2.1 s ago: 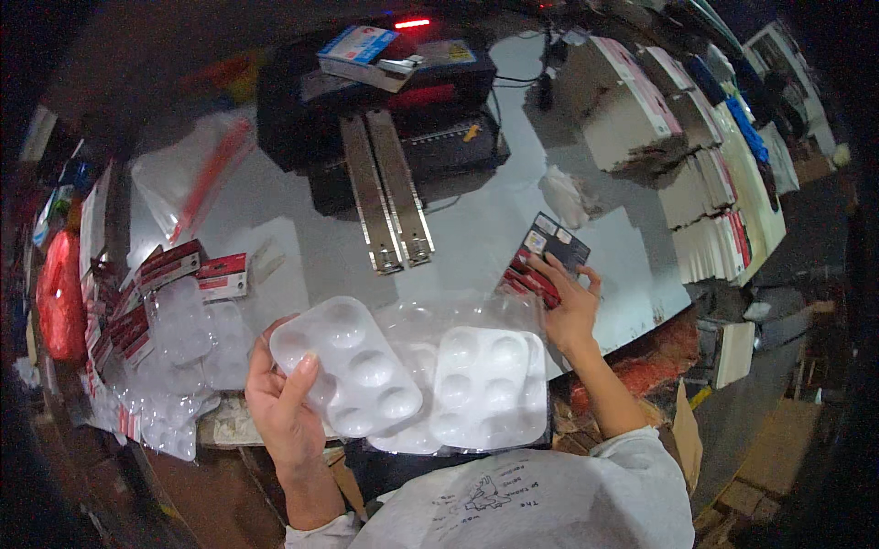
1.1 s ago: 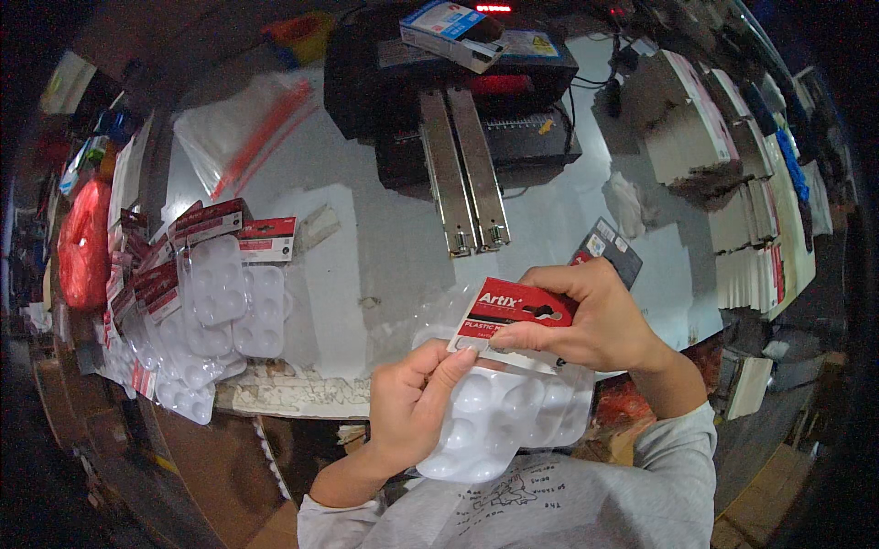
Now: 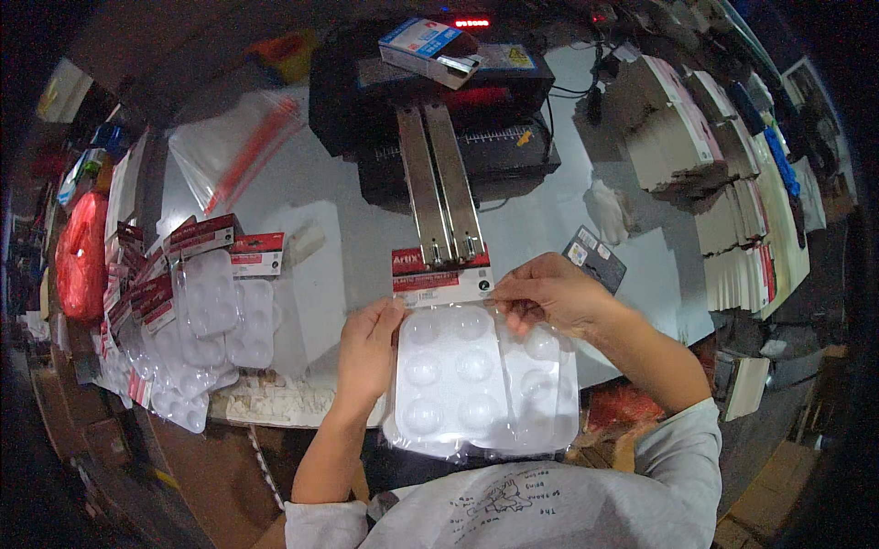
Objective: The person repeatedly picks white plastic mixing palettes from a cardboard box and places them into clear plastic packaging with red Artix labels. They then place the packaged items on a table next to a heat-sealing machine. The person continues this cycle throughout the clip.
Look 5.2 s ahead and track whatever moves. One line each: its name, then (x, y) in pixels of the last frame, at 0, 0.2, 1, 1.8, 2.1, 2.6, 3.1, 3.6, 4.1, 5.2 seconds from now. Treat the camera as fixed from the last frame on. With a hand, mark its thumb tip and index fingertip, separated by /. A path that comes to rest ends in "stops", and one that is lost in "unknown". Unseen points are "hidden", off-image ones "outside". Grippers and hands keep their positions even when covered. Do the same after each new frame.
bagged white palette: (448, 373) (458, 345) (308, 343) (308, 343) (308, 343) (308, 343) (308, 343) (308, 343) (308, 343) hidden
red Artix header card: (439, 276) (427, 254) (345, 287) stops
bagged white palette: (441, 395) (441, 395) (441, 395) (416, 402) (393, 411) (478, 439) (469, 431) (456, 415) (451, 352) (311, 338)
red Artix header card: (593, 262) (593, 262) (593, 262) (585, 271) (582, 274) (526, 385) (497, 361) (468, 321) (431, 250) (293, 269)
bagged white palette: (536, 384) (536, 384) (536, 384) (536, 384) (536, 384) (536, 384) (536, 384) (536, 384) (536, 384) (516, 328)
left hand: (393, 303)/(406, 320) (397, 281)/(405, 299) (393, 356)/(364, 337) (354, 337)/(365, 321) (322, 341)/(346, 322) (450, 375)/(465, 366) (455, 370)/(459, 368) (394, 352)/(413, 353) (397, 288)/(404, 303) (246, 302)/(239, 298)
right hand: (496, 287)/(497, 306) (493, 265)/(489, 278) (618, 200)/(611, 185) (558, 313)/(593, 251) (562, 301)/(596, 246) (534, 361)/(537, 324) (503, 372)/(517, 344) (520, 353)/(520, 357) (492, 274)/(491, 289) (518, 262)/(534, 253)

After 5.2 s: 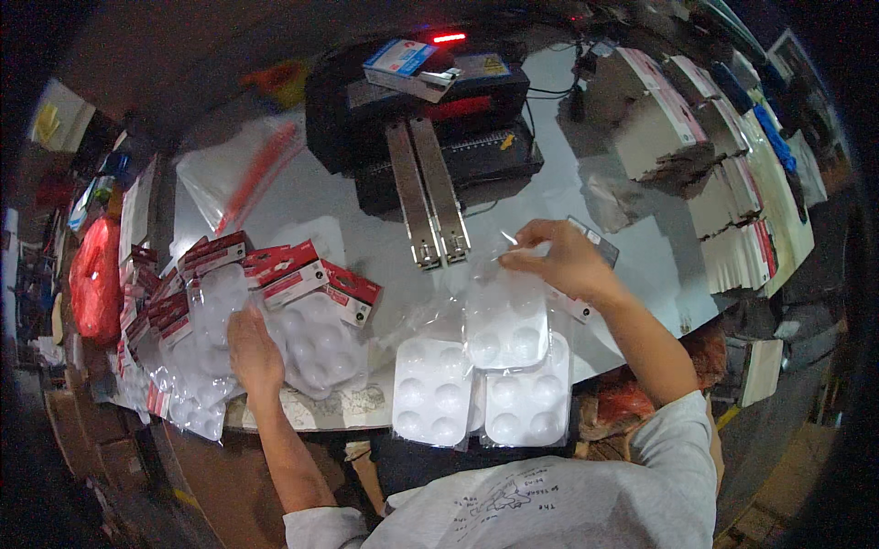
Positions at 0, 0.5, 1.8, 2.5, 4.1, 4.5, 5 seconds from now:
bagged white palette: (505, 317) (507, 417) (472, 426) (458, 401) (421, 353) (308, 341) (308, 341)
red Artix header card: (588, 264) (588, 264) (499, 342) (450, 315) (392, 257) (296, 272) (296, 272)
left hand: (259, 312)/(251, 310) (403, 383)/(423, 351) (453, 372)/(460, 375) (400, 350)/(418, 351) (366, 299)/(375, 305) (378, 345)/(346, 328) (502, 343)/(474, 333)
right hand: (509, 259)/(525, 250) (534, 414)/(557, 371) (498, 366)/(508, 337) (518, 345)/(511, 352) (537, 229)/(543, 239) (547, 286)/(575, 217) (551, 271)/(571, 226)

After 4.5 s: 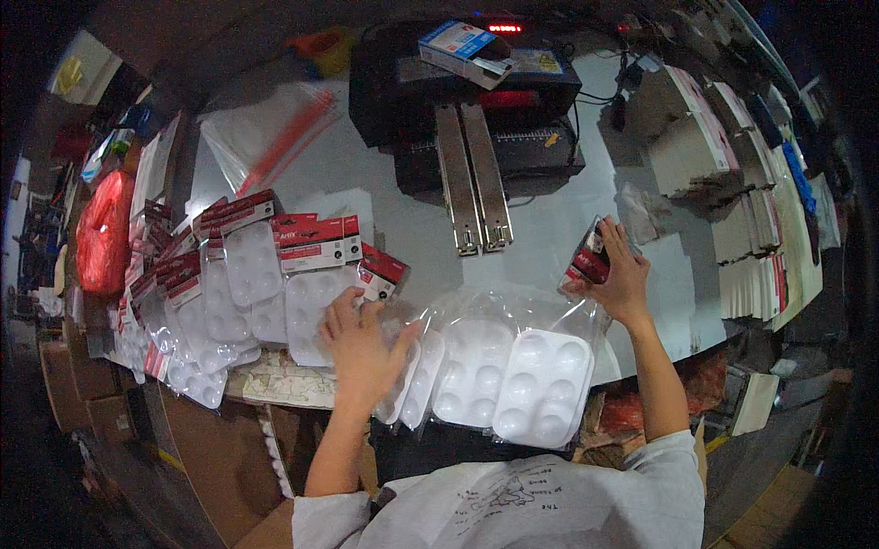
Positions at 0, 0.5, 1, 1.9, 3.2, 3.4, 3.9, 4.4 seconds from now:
bagged white palette: (544, 387) (537, 387) (509, 410) (489, 395) (371, 337) (328, 323) stops
red Artix header card: (591, 259) (591, 263) (549, 315) (507, 307) (350, 251) stops
bagged white palette: hidden hidden hidden (566, 377) (566, 377) (566, 377) (548, 382) (510, 395)
red Artix header card: hidden hidden (607, 253) (607, 253) (607, 253) (587, 258) (597, 263) (604, 257)
left hand: (396, 327)/(365, 306) (527, 339)/(501, 326) (492, 349)/(497, 343) (448, 332)/(458, 336) (332, 278)/(331, 273) (421, 315)/(397, 296) (498, 341)/(488, 343) (476, 343)/(486, 335)
right hand: (569, 288)/(605, 224) (576, 274)/(601, 232) (524, 337)/(549, 307) (549, 340)/(549, 348) (591, 240)/(599, 218) (560, 294)/(604, 229) (561, 295)/(601, 234) (564, 299)/(616, 226)

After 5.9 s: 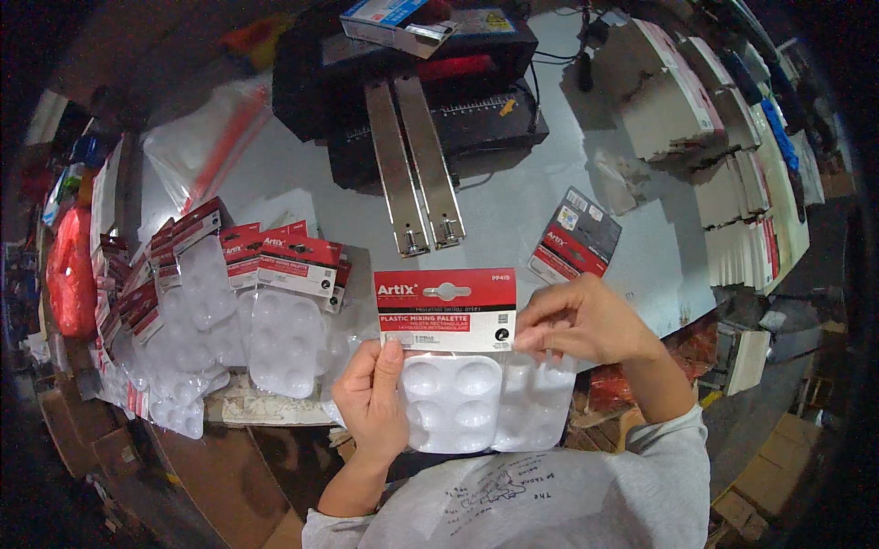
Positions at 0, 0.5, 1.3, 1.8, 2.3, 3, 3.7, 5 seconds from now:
bagged white palette: (452, 402) (449, 393) (447, 332) (314, 313) stops
red Artix header card: (445, 309) (429, 291) (411, 230) (289, 237) stops
bagged white palette: hidden hidden (450, 414) (450, 414) (449, 381) (494, 415) (464, 405) (444, 334)
red Artix header card: (575, 239) (575, 239) (575, 239) (568, 238) (572, 243) (519, 329) (462, 302) (407, 229)
left hand: (395, 344)/(410, 348) (384, 326)/(402, 335) (380, 273)/(393, 285) (275, 313)/(256, 290) (513, 353)/(489, 338) (473, 367)/(480, 365) (407, 350)/(426, 355) (379, 272)/(391, 294)
right hand: (516, 336)/(516, 327) (498, 314)/(500, 326) (481, 245)/(476, 258) (556, 262)/(591, 205) (542, 293)/(587, 213) (509, 352)/(513, 319) (521, 336)/(524, 347) (482, 246)/(472, 263)

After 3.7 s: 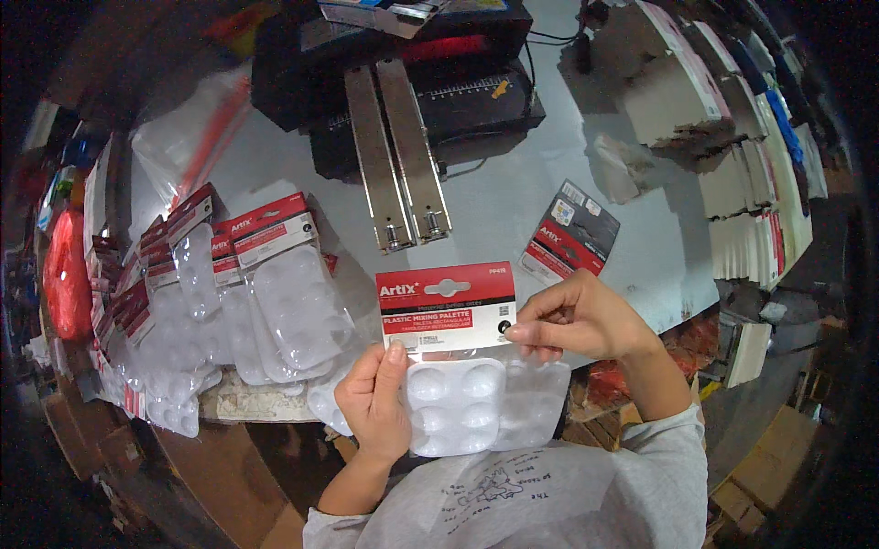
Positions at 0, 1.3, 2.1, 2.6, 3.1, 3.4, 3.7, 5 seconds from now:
bagged white palette: (455, 406) (433, 332) (236, 294) (216, 273) stops
red Artix header card: (446, 305) (385, 221) (205, 213) (193, 206) stops
bagged white palette: (327, 402) (327, 402) (327, 402) (331, 380) (335, 426) (412, 415) (460, 416) (446, 369)
red Artix header card: (570, 235) (570, 235) (560, 238) (556, 241) (603, 219) (625, 210) (520, 323) (414, 266)
red Artix header card: hidden hidden hidden hidden hidden (591, 238) (570, 217) (570, 217)
left hand: (394, 348)/(415, 353) (366, 266)/(380, 288) (280, 298)/(246, 256) (323, 342)/(291, 341) (305, 383)/(308, 354) (380, 364)/(398, 341) (440, 354)/(453, 344) (372, 302)/(387, 320)
right hand: (515, 335)/(518, 345) (474, 238)/(464, 255) (541, 289)/(579, 186) (542, 288)/(572, 198) (580, 230)/(597, 193) (594, 222)/(608, 188) (521, 328)/(532, 271) (480, 277)/(483, 290)

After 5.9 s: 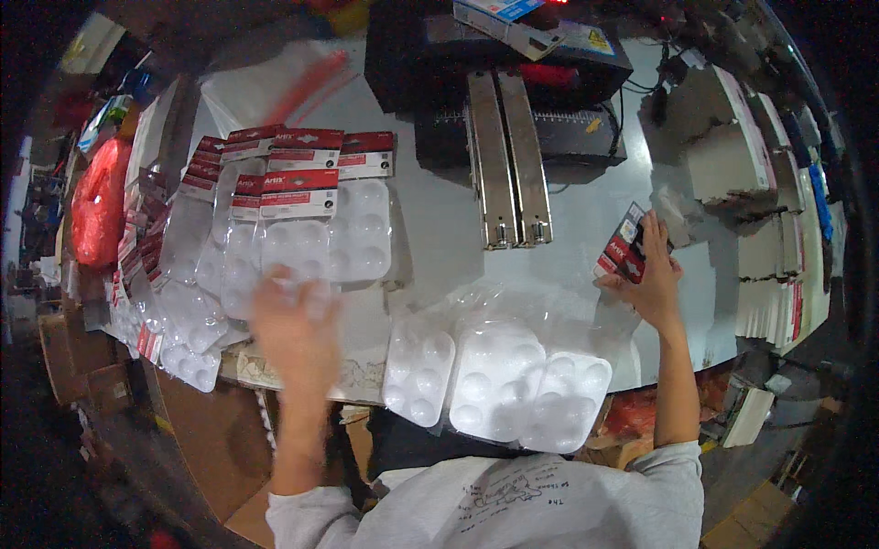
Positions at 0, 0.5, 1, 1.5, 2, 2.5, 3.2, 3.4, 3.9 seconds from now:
bagged white palette: (418, 373) (388, 403) (503, 405) (505, 403) (509, 407) (491, 391) (498, 328) (494, 329) (354, 298)
red Artix header card: (625, 250) (640, 268) (574, 329) (570, 329) (550, 334) (501, 299) (482, 229) (477, 230) (341, 222)
left hand: (326, 291)/(300, 282) (367, 333)/(342, 312) (486, 346)/(486, 328) (487, 352)/(493, 341) (501, 357)/(498, 355) (441, 331)/(452, 332) (442, 255)/(447, 278) (428, 267)/(433, 279) (463, 396)/(434, 325)
right hand: (603, 281)/(650, 216) (619, 285)/(641, 248) (549, 345)/(558, 322) (548, 343)/(560, 319) (529, 356)/(544, 328) (560, 342)/(554, 344) (551, 258)/(545, 270) (549, 251)/(544, 272) (599, 415)/(628, 354)

